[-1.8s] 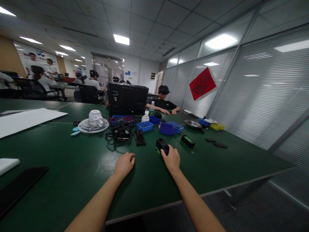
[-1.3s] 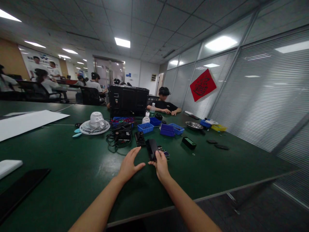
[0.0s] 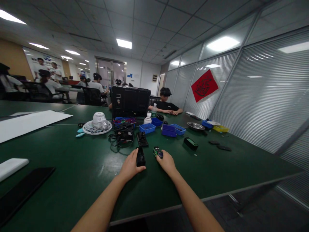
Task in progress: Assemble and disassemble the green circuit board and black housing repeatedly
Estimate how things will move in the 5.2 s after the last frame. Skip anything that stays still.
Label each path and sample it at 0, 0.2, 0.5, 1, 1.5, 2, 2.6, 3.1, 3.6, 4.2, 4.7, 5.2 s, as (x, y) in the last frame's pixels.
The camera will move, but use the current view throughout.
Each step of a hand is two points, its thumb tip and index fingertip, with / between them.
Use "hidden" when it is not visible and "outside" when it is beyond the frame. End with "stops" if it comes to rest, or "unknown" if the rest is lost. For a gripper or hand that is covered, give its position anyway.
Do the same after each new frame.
green circuit board: (158, 152) (156, 148) (143, 146) (141, 150) (146, 146) (158, 150) (155, 151) (150, 152) (144, 146) (142, 149) (141, 152) (137, 154)
right hand: (159, 155)/(161, 151) (155, 148)/(155, 146) (143, 151)/(145, 148) (141, 155)/(143, 150) (147, 149)/(149, 144) (161, 155)/(159, 148) (156, 153)/(158, 151) (152, 155)/(156, 155) (144, 149)/(149, 148) (142, 153)/(148, 152) (140, 153)/(148, 151) (141, 155)/(139, 158)

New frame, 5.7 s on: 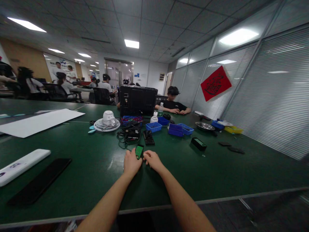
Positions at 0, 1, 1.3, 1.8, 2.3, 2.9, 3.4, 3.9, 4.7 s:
black plastic housing: (139, 153) (112, 151) (92, 151) (102, 151) (136, 155) (146, 154) (165, 152) (171, 150) (174, 150)
green circuit board: (139, 151) (112, 150) (92, 151) (101, 151) (135, 154) (147, 153) (167, 149) hidden hidden
left hand: (140, 157)/(135, 149) (116, 155)/(106, 147) (98, 154)/(84, 151) (107, 154)/(97, 152) (139, 162)/(134, 156) (143, 167)/(145, 156) (142, 164)/(144, 155) stops
right hand: (145, 155)/(143, 156) (148, 154)/(146, 156) (148, 154)/(146, 156) (147, 154)/(146, 156) (148, 153)/(147, 155) (144, 155)/(147, 147) (165, 151)/(167, 147) (169, 150)/(173, 147) (174, 151)/(179, 152)

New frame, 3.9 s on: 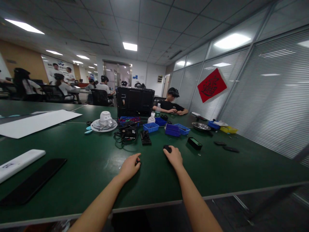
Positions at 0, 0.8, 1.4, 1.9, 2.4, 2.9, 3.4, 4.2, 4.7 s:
black plastic housing: (168, 150) (171, 149) (160, 147) (159, 151) (155, 153) stops
green circuit board: hidden hidden (176, 153) (169, 151) (162, 150) (166, 148) (163, 150) stops
left hand: (138, 163)/(141, 155) (139, 164)/(141, 155) (139, 164)/(141, 156) (139, 164)/(142, 157) (154, 163)/(153, 150) (156, 161)/(157, 159) stops
right hand: (166, 149)/(169, 147) (171, 150)/(175, 151) (162, 152)/(161, 145) (167, 147)/(167, 146) (162, 151)/(164, 146) (169, 152)/(169, 147) (164, 152)/(164, 148) (165, 150)/(167, 150) (163, 151)/(168, 153)

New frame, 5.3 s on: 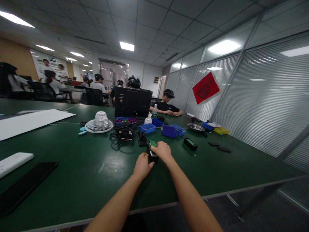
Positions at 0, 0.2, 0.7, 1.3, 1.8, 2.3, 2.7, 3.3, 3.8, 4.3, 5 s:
black plastic housing: (152, 156) (152, 156) (151, 156) (151, 154) (151, 154) (143, 155) (133, 158) (84, 156) (86, 157) (89, 158) (92, 157)
green circuit board: (153, 145) (153, 146) (152, 147) (151, 150) (152, 152) (143, 155) (133, 158) (84, 155) (85, 156) (88, 157) (91, 156)
left hand: (152, 163)/(150, 157) (153, 163)/(150, 156) (153, 163)/(150, 157) (153, 163)/(150, 157) (148, 163)/(150, 156) (147, 158)/(143, 150) (134, 164)/(134, 155) (89, 156)/(74, 149) (88, 158)/(74, 151) (92, 159)/(79, 151) (95, 160)/(86, 155)
right hand: (152, 147)/(157, 148) (152, 148)/(157, 149) (151, 150)/(156, 149) (150, 152)/(156, 151) (150, 154)/(155, 151) (151, 151)/(146, 156) (151, 151)/(148, 157) (149, 156)/(148, 159) (153, 152)/(151, 155) (155, 151)/(152, 153) (153, 152)/(150, 156)

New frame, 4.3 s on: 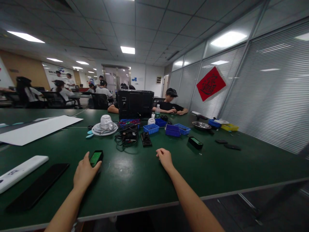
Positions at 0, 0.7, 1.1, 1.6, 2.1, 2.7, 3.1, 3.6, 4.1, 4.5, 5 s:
black plastic housing: (97, 159) (98, 158) (117, 156) (139, 154) (144, 152) (152, 152) (162, 149) (165, 148) (164, 148) (166, 148) (170, 149)
green circuit board: (96, 158) (97, 157) (116, 156) (139, 153) (146, 152) (154, 150) hidden hidden hidden hidden hidden
left hand: (99, 160)/(87, 153) (102, 161)/(94, 156) (119, 161)/(113, 155) (143, 163)/(136, 151) (132, 158)/(135, 155) (132, 160)/(133, 163) (132, 160)/(132, 163) (131, 158)/(133, 159) (143, 161)/(141, 147) (134, 157)/(132, 152) (133, 158)/(133, 154)
right hand: (158, 150)/(156, 153) (156, 152)/(154, 156) (156, 152)/(154, 156) (155, 153)/(154, 157) (138, 157)/(142, 149) (154, 153)/(155, 147) (164, 148)/(165, 146) (165, 147)/(168, 145) (164, 151)/(166, 145) (166, 147)/(168, 145) (173, 144)/(174, 145)

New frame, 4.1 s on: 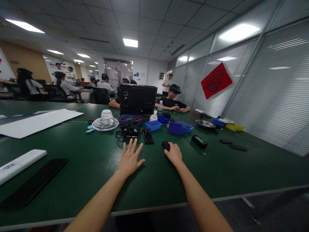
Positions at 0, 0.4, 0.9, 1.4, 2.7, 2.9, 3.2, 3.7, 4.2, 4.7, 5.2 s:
black plastic housing: (166, 146) (168, 146) (172, 147) (172, 145) (173, 145) (177, 139) (170, 139) (156, 147) (157, 150) (156, 152) (156, 154)
green circuit board: hidden hidden hidden hidden hidden (175, 147) (175, 147) (175, 147) (175, 147) (174, 145) (168, 147)
left hand: (144, 159)/(143, 144) (135, 155)/(133, 149) (134, 155)/(134, 152) (134, 155)/(134, 152) (134, 155)/(133, 153) (134, 155)/(134, 153) (134, 155)/(134, 153) (134, 155)/(134, 153) (147, 157)/(149, 153) (158, 159)/(159, 160) (156, 162)/(154, 152)
right hand: (166, 150)/(169, 143) (169, 145)/(171, 143) (176, 142)/(177, 144) (171, 148)/(176, 147) (173, 146)/(178, 148) (177, 142)/(182, 142) (170, 143)/(173, 137) (157, 154)/(154, 153) (187, 141)/(184, 142) (173, 146)/(175, 146) (168, 146)/(172, 150)

